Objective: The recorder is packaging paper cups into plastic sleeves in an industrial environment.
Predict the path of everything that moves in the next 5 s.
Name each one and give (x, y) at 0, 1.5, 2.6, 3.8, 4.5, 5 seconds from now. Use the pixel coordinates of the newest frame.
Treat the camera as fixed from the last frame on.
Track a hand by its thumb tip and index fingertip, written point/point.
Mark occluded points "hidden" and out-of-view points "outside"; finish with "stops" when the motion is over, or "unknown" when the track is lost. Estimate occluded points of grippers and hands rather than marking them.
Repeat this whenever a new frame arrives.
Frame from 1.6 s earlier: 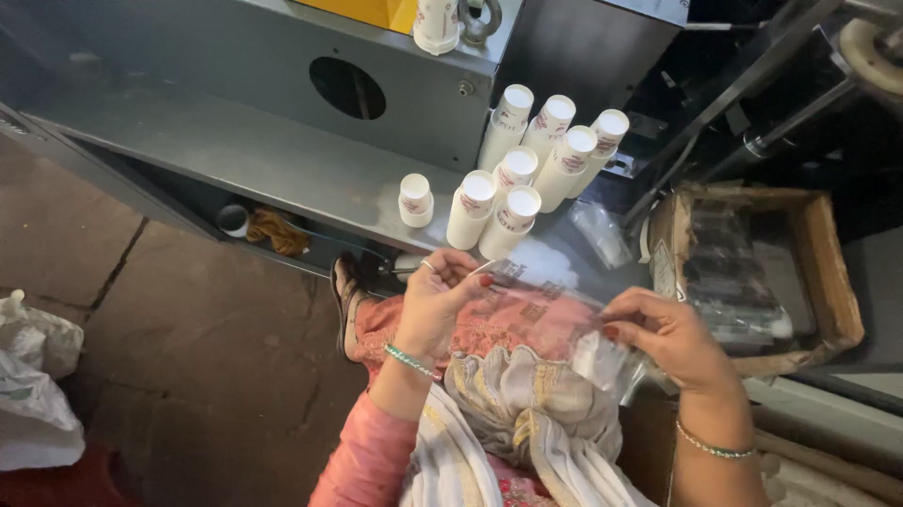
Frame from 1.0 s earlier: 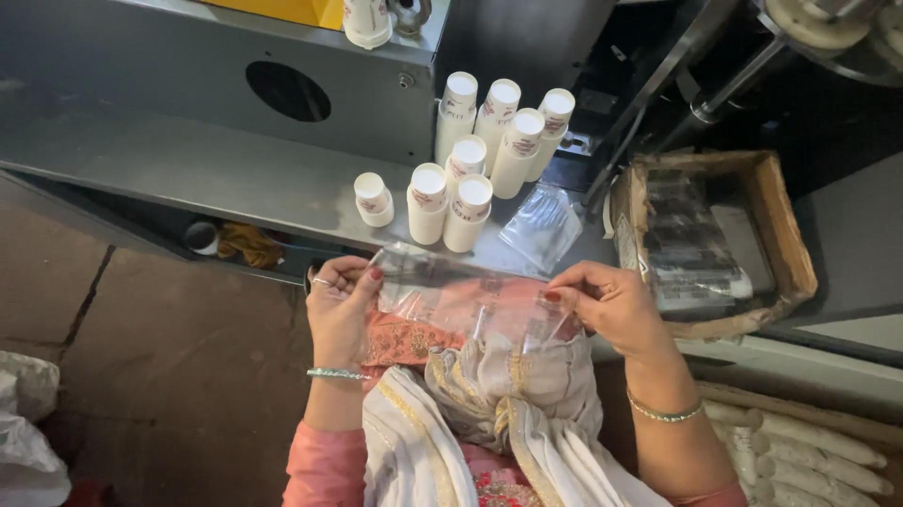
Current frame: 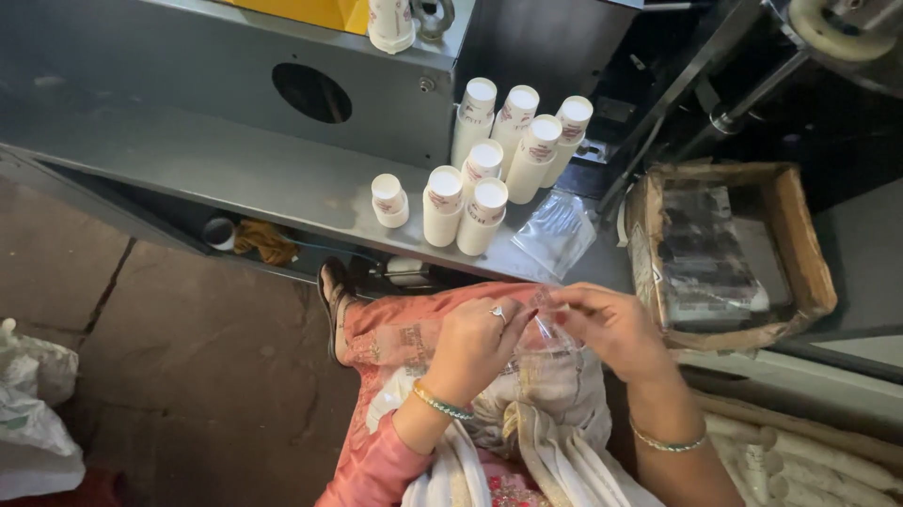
clear plastic sleeve: (533, 338) (540, 300) (510, 310) (561, 351) (683, 363) (696, 337)
left hand: (528, 316)/(519, 313) (449, 284)/(450, 286) (490, 310)/(491, 299) (537, 313)/(548, 301) (707, 314)/(693, 306) (675, 316)/(670, 316)
right hand: (562, 316)/(551, 301) (631, 299)/(637, 290) (552, 322)/(553, 322) (587, 372)/(584, 360) (694, 345)/(698, 334) (795, 338)/(775, 320)

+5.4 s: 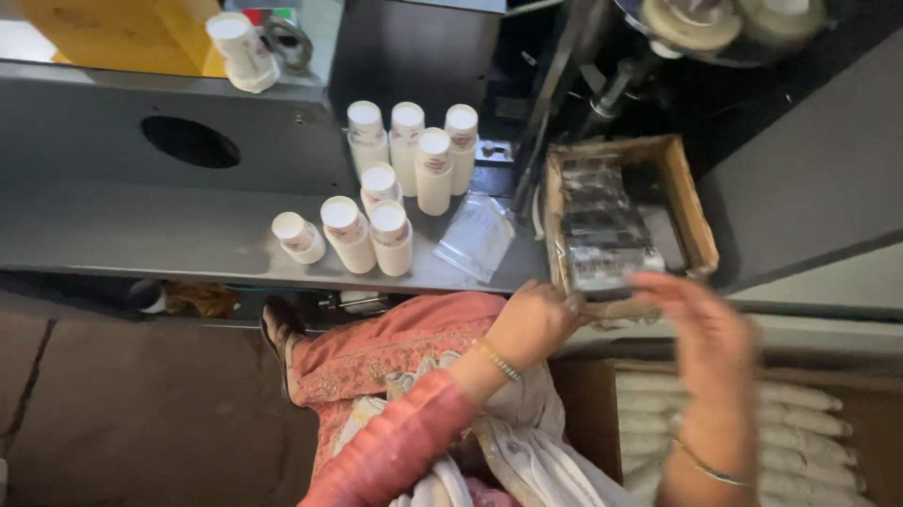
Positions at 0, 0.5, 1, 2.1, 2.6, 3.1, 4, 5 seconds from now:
clear plastic sleeve: (477, 237) (481, 220) (483, 329) (474, 366) (490, 368) (498, 289) (457, 344) hidden
stack of white paper cups: (435, 172) (435, 172) (435, 172) (435, 172) (435, 172) (435, 172) (464, 366) hidden
left hand: (582, 320)/(573, 310) (444, 338)/(439, 338) (441, 296)/(443, 279) (445, 350)/(456, 332) (439, 328)/(451, 331) (453, 283)/(461, 280) (437, 282)/(444, 269) (463, 283)/(453, 288)
right hand: (672, 301)/(652, 281) (474, 241)/(482, 237) (507, 314)/(506, 311) (480, 262)/(479, 246) (491, 308)/(486, 325) (491, 229)/(492, 235) (448, 313)/(447, 309) (824, 107)/(791, 94)

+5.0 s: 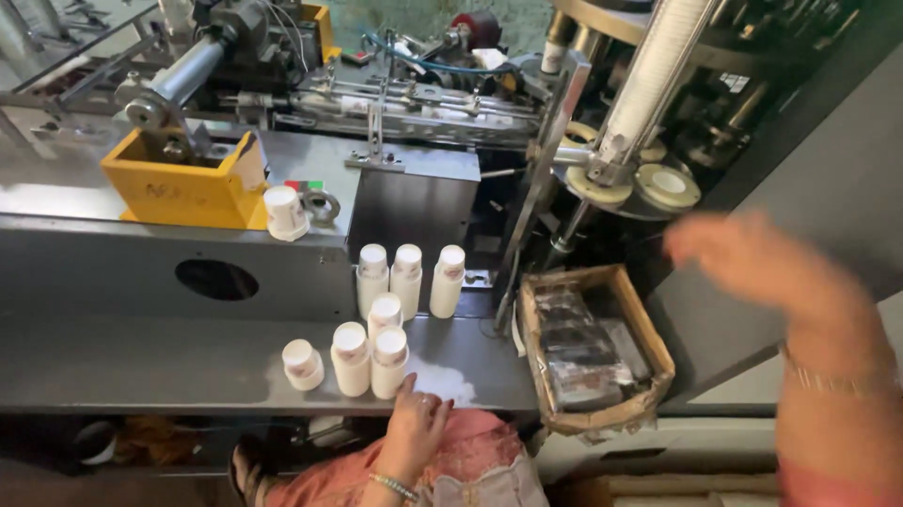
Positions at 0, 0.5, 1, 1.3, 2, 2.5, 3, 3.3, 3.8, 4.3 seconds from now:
tall stack of white paper cups: (652, 70) outside (519, 231) (435, 348) (417, 377) (413, 352) (403, 352) (383, 355) (435, 363) (405, 379)
stack of white paper cups: hidden hidden hidden hidden (419, 394) (409, 383) (408, 374) (399, 374) (399, 332) (399, 332)
left hand: (449, 404)/(439, 410) (427, 433)/(428, 423) (396, 407)/(402, 412) (302, 371)/(351, 339) (441, 413)/(421, 387) (406, 403)/(402, 407) (414, 387)/(417, 403) (412, 383)/(422, 406) (432, 420)/(429, 419) (309, 382)/(277, 371)
right hand: (699, 250)/(676, 241) outside unknown

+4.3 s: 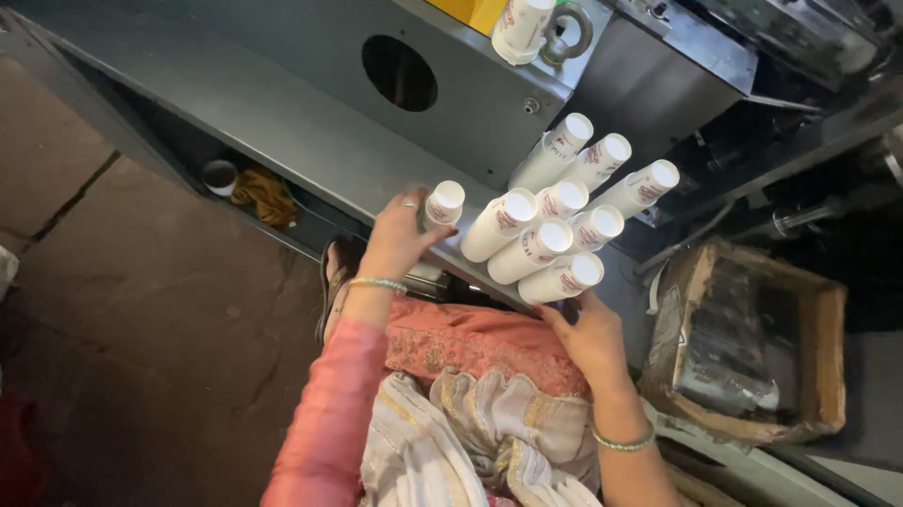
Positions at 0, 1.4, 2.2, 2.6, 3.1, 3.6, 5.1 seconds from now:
short stack of paper cups: (443, 206) hidden (550, 346) (433, 204) (438, 195) stops
tall stack of white paper cups: (562, 279) (593, 268) (570, 273) (570, 273) (573, 310) (580, 337) (603, 341)
left hand: (448, 226)/(420, 197) (561, 289)/(543, 300) (565, 362)/(553, 330) (458, 217)/(438, 200) (531, 308)/(523, 284) (574, 366)/(552, 337) (574, 373)/(565, 315)
right hand: (538, 308)/(563, 286) (582, 286)/(603, 255) (548, 369)/(557, 325) (567, 296)/(597, 260) (536, 340)/(540, 315) (597, 357)/(592, 313) (616, 358)/(612, 316)

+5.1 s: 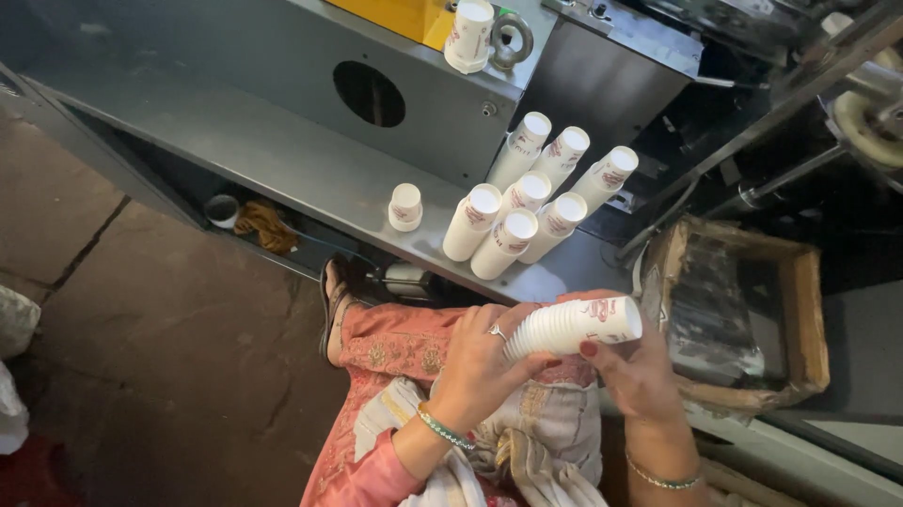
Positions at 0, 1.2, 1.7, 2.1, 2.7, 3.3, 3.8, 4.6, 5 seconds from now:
stack of white paper cups: (604, 179) (604, 179) (604, 179) (604, 179) (604, 179) (604, 179) (604, 179) (586, 266) (577, 282)
tall stack of white paper cups: (571, 327) (597, 329) (605, 338) (615, 338) (626, 335) (546, 277) (537, 266) (547, 258) (547, 258)
left hand: (550, 361)/(536, 307) (552, 370)/(534, 311) (552, 372)/(541, 318) (556, 369)/(542, 314) (557, 368)/(547, 317) (499, 304)/(507, 296) (489, 286)/(494, 279) (508, 281)/(516, 267) (546, 270)/(562, 254)
right hand: (585, 341)/(582, 302) (589, 354)/(600, 306) (598, 372)/(594, 312) (587, 360)/(611, 310) (602, 357)/(618, 307) (530, 300)/(544, 272) (524, 293)/(531, 271) (599, 265)/(620, 247) (586, 289)/(614, 270)

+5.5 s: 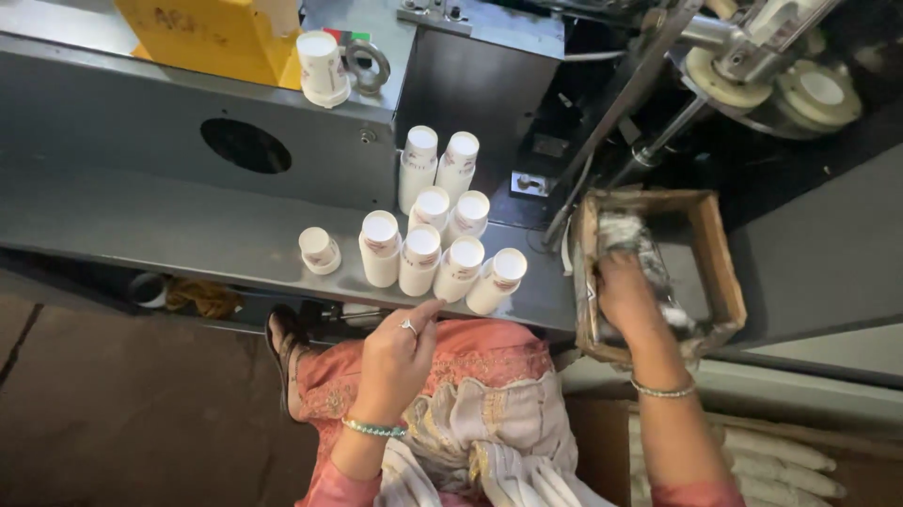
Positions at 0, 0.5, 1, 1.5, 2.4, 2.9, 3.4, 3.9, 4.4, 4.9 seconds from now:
clear printed plastic sleeve: (632, 261) (645, 278) (593, 360) (515, 363) (491, 400) (495, 374) (489, 385) (472, 396) (518, 360) (596, 311)
left hand: (432, 322)/(438, 300) (460, 329)/(467, 310) (576, 350)/(575, 330) (493, 341)/(483, 354) (467, 361)/(467, 348) (446, 335)/(430, 349) (469, 350)/(463, 343) (472, 368)/(470, 364) (519, 406)/(502, 400) (473, 336)/(474, 328)
right hand: (605, 276)/(611, 267) (671, 228)/(668, 220) (604, 329)/(592, 321) (547, 334)/(551, 338) (506, 362)/(499, 355) (509, 350)/(505, 343) (514, 343)/(515, 337) (494, 380)/(486, 373) (532, 326)/(528, 330) (662, 309)/(662, 303)

